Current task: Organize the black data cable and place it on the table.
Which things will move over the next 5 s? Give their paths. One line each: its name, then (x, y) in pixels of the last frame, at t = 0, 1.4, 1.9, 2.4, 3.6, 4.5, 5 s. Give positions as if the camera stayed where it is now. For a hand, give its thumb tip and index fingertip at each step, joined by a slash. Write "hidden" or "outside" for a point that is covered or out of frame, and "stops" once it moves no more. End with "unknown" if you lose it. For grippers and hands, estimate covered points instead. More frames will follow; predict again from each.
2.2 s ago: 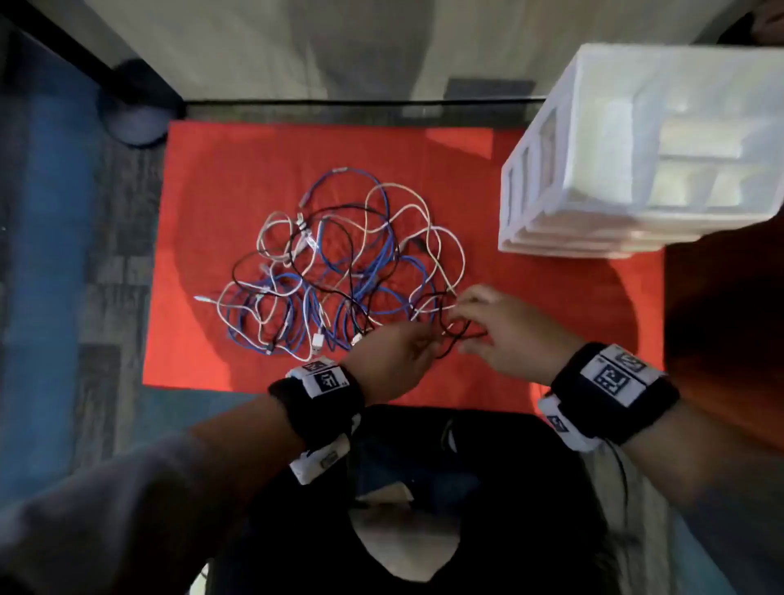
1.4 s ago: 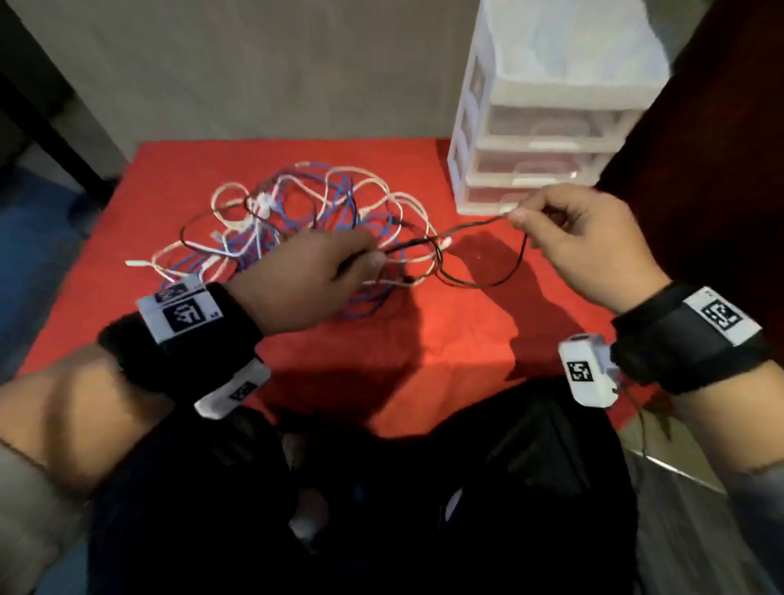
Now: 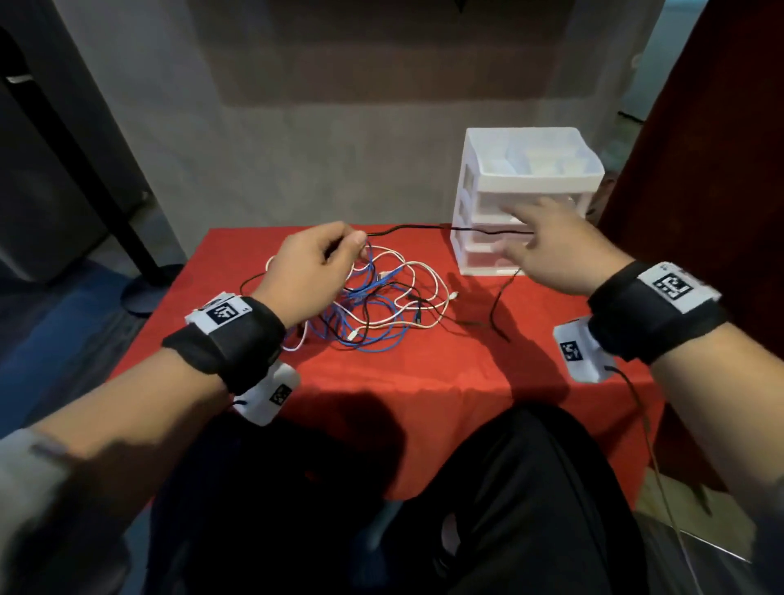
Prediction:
black data cable: (453, 229) (476, 229) (530, 144) (505, 287) (510, 320) stops
black data cable: (292, 274) (292, 274) (292, 274) (292, 274) (292, 274) (386, 264) (354, 255)
left hand: (361, 233)/(358, 257) (435, 188)/(455, 193) (429, 313)/(429, 315) (382, 333)/(376, 342) (302, 298)/(301, 310) (369, 240)/(398, 243) (346, 267)/(335, 281)
right hand: (493, 239)/(494, 213) (431, 281)/(425, 275) (527, 139)/(517, 152) (532, 290)/(517, 290) (375, 308)/(367, 287) (392, 282)/(389, 287) (409, 256)/(405, 258)

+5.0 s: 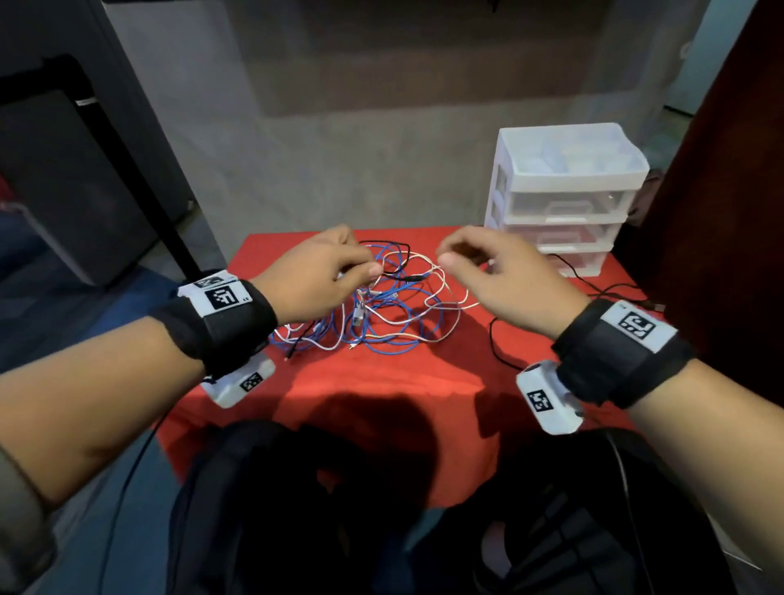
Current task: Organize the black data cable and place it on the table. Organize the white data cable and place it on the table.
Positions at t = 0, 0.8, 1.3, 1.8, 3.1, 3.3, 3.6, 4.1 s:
black data cable: (386, 258) (413, 223) (439, 290) (485, 220) (576, 301) (564, 295) stops
white data cable: (410, 288) (410, 288) (410, 288) (410, 288) (410, 288) (410, 288) (410, 288) (418, 252)
bunch of blue cables: (380, 309) (380, 309) (380, 309) (380, 309) (380, 309) (380, 309) (380, 309) (382, 293)
left hand: (378, 269)/(368, 283) (379, 221)/(361, 242) (433, 228)/(418, 258) (335, 243)/(330, 257) (431, 316)/(429, 313) (440, 335)/(436, 330) (437, 350)/(434, 327) (416, 260)/(409, 271)
right hand: (442, 258)/(438, 260) (470, 243)/(479, 197) (431, 258)/(449, 275) (584, 179)/(572, 201) (598, 291)/(588, 278) (616, 294)/(591, 265) (572, 285)/(559, 262) (433, 270)/(429, 211)

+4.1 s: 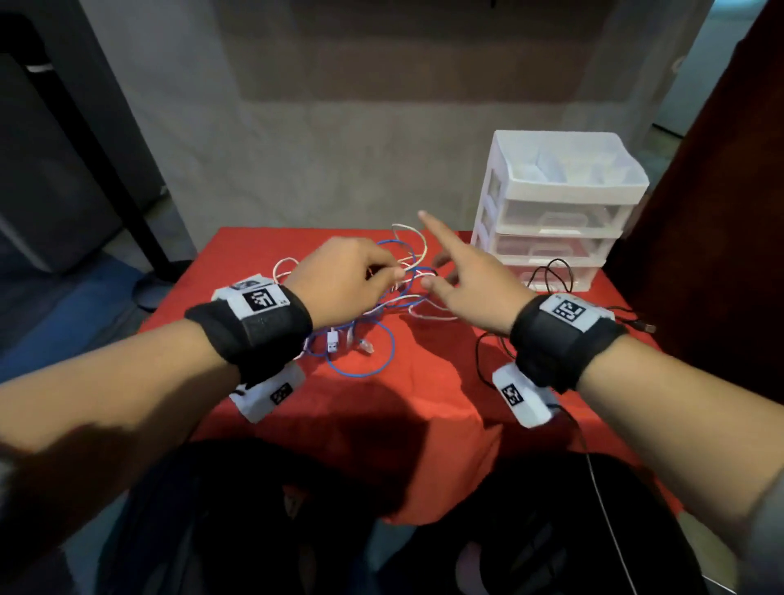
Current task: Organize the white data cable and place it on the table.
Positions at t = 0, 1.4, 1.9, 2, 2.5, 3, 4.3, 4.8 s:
white data cable: (404, 264) (430, 264) (421, 204) (437, 195) (437, 167) (496, 121) (484, 219) (468, 233)
bunch of blue cables: (361, 313) (320, 288) (369, 358) stops
left hand: (402, 271)/(394, 282) (306, 340)/(300, 305) (426, 225)/(429, 145) (434, 229)/(444, 167) (346, 214)/(345, 232) (448, 35)/(467, 66) (366, 275)/(375, 274) (426, 245)/(428, 274)
right hand: (420, 282)/(418, 216) (469, 276)/(484, 280) (450, 230)/(444, 229) (463, 218)/(458, 218) (528, 193)/(527, 190) (402, 232)/(413, 208) (506, 191)/(487, 204) (432, 256)/(431, 263)

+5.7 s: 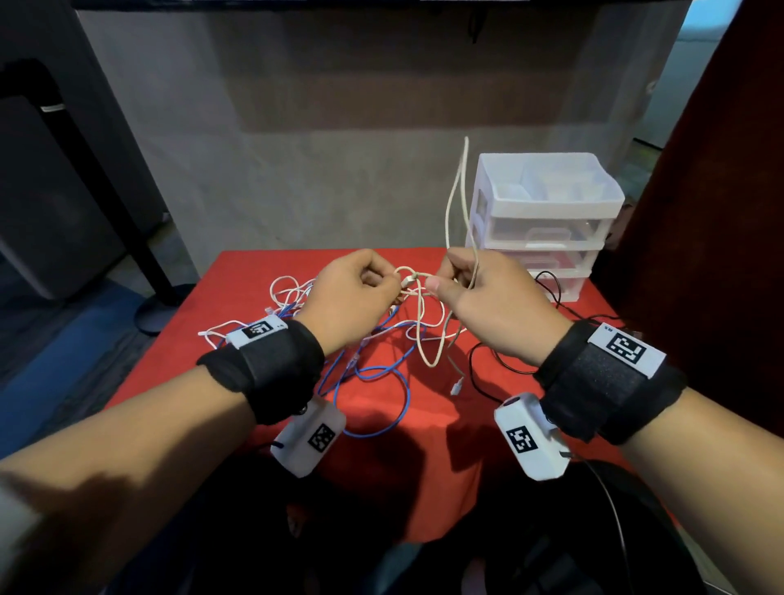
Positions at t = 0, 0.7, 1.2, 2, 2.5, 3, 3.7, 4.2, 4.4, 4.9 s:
white data cable: (447, 270) (472, 272) (437, 271) (416, 231) (438, 279) stops
white data cable: hidden hidden hidden (346, 293) (375, 281) (422, 205) (389, 165) (424, 143) (452, 85) (422, 305)
white data cable: (413, 314) (413, 314) (413, 314) (413, 314) (413, 314) (413, 314) (413, 314) (413, 314) (413, 314) (417, 351)
left hand: (396, 280)/(394, 286) (417, 282)/(425, 269) (437, 267)/(441, 247) (371, 361)/(360, 353) (347, 275)/(359, 268) (360, 199)/(373, 213) (375, 112)/(393, 123) (357, 156)/(364, 164) (391, 271)/(391, 282) (422, 358)/(421, 355)
right hand: (428, 280)/(448, 297) (460, 253)/(455, 265) (427, 283)/(429, 301) (419, 248)/(437, 249) (422, 299)/(429, 264) (419, 181)/(414, 202) (385, 223)/(376, 222) (420, 162)/(416, 173) (440, 95)/(436, 106) (445, 303)/(458, 306)

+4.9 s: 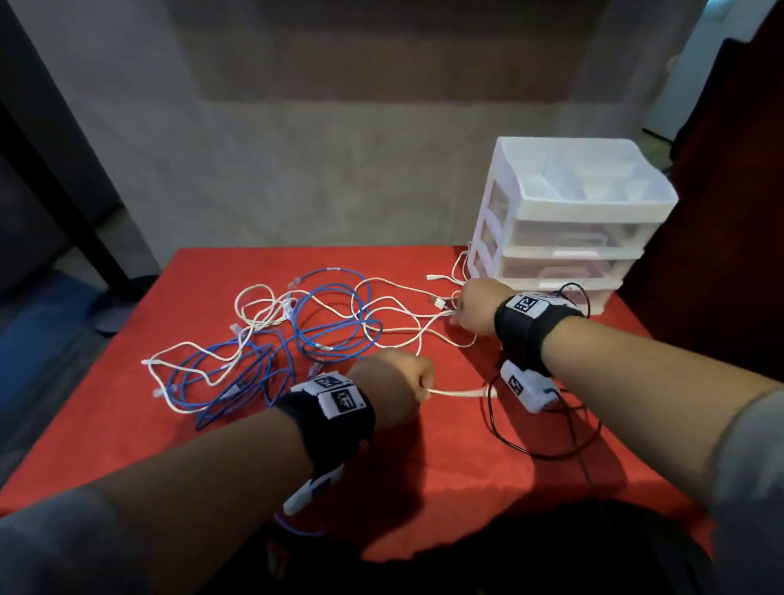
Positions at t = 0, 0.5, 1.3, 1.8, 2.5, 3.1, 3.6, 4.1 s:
white data cable: (423, 386) (423, 267) (374, 242) (497, 179) (432, 157) (550, 128) (513, 80) (406, 313)
white data cable: (255, 317) (255, 317) (255, 317) (255, 317) (255, 317) (255, 317) (255, 317) (233, 323)
left hand: (428, 393)/(425, 387) (425, 266)/(419, 281) (307, 253)/(303, 275) (468, 154)/(476, 165) (234, 183)/(223, 206) (467, 99)/(490, 147) (381, 369)/(370, 345) (290, 262)/(286, 285)
right hand: (451, 319)/(466, 321) (445, 229)/(441, 268) (666, 200)/(660, 230) (485, 173)/(481, 151) (564, 173)/(539, 212) (462, 199)/(453, 209) (522, 32)/(511, 26) (462, 321)/(454, 311)

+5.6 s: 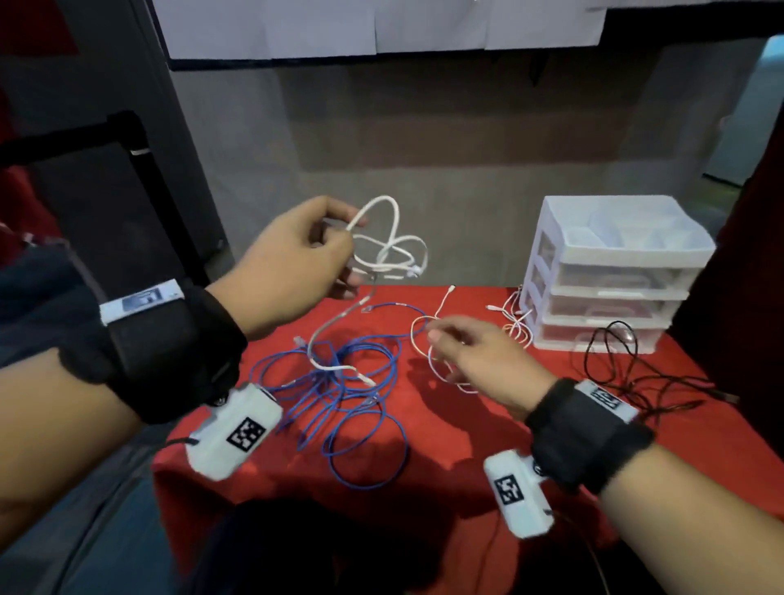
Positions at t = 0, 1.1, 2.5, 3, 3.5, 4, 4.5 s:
white data cable: (374, 252) (542, 313) (479, 369) (484, 266) (487, 338) (451, 360) (478, 289)
left hand: (343, 236)/(363, 227) (361, 299)/(354, 315) (479, 317)/(470, 327) (452, 277)/(448, 311) (435, 287)/(446, 315) (382, 264)/(392, 288) (434, 253)/(445, 261)
right hand: (429, 331)/(423, 330) (584, 305)/(592, 335) (509, 307)/(520, 322) (567, 310)/(573, 318) (570, 380)/(572, 378) (556, 375)/(554, 377) (560, 281)/(545, 286)

